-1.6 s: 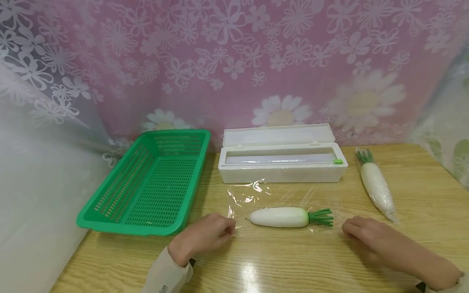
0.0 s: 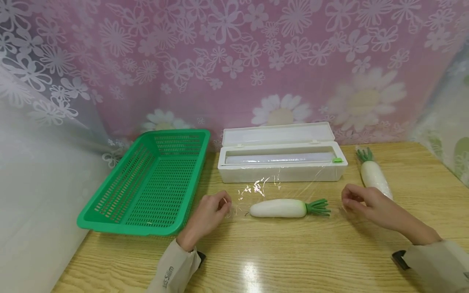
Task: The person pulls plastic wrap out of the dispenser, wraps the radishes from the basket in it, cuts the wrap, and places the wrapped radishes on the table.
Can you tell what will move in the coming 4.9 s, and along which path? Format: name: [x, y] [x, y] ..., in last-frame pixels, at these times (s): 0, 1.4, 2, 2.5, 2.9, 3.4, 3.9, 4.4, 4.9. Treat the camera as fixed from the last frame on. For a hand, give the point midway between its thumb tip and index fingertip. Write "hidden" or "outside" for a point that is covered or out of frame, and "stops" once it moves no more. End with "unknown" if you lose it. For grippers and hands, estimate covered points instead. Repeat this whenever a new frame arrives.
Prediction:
white radish with green stalks: [284, 208] [284, 208] [284, 208] [283, 208] [283, 207] [283, 204] [283, 199] [282, 193] [282, 190]
left hand: [234, 204] [236, 209] [232, 204] [253, 211] [255, 212] [255, 208] [253, 199] [252, 193] [251, 191]
right hand: [347, 202] [339, 203] [344, 199] [331, 202] [324, 207] [318, 205] [323, 197] [322, 190] [318, 187]

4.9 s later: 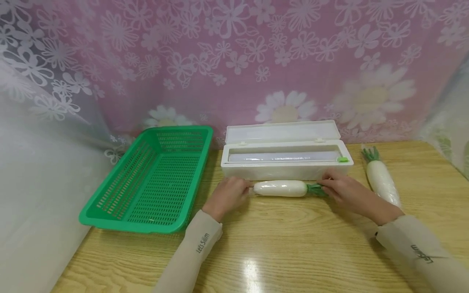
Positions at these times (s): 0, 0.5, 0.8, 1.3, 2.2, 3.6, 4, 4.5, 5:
left hand: [255, 189] [254, 188] [254, 185] [253, 182] [254, 175] [315, 160] [342, 157] [347, 157] [345, 159]
right hand: [323, 187] [325, 187] [325, 187] [334, 173] [347, 160] [342, 160] stops

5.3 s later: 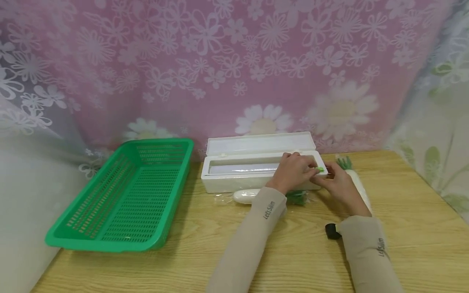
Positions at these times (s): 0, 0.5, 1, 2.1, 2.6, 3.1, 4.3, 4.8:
green slide cutter: [320, 169] [320, 169] [318, 170] [302, 169] [261, 172] [222, 173] [207, 174] [207, 174]
left hand: [322, 170] [324, 170] [321, 169] [307, 170] [266, 172] [227, 173] [210, 174] [211, 170]

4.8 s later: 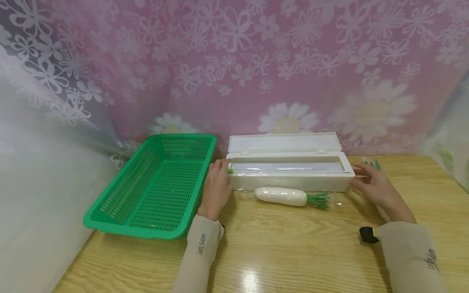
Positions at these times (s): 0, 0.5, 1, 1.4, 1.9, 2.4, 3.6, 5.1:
white radish with green stalks: [287, 196] [287, 196] [287, 196] [287, 196] [287, 196] [287, 202] [287, 208] [287, 207]
clear plastic wrap sheet: [288, 190] [288, 188] [288, 188] [287, 187] [287, 187] [288, 190] [288, 195] [289, 215]
left hand: [234, 167] [244, 173] [246, 172] [247, 173] [246, 172] [245, 172] [242, 180] [242, 220]
right hand: [352, 170] [349, 168] [339, 173] [337, 176] [338, 174] [341, 173] [347, 180] [350, 232]

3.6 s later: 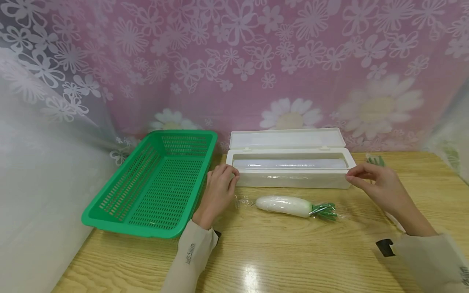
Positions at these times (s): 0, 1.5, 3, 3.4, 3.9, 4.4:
clear plastic wrap sheet: [291, 193] [292, 213] [293, 208] [293, 204] stops
left hand: [244, 177] [244, 219] [261, 199] [259, 197] [262, 198] [261, 193]
right hand: [351, 178] [355, 231] [337, 207] [341, 200] stops

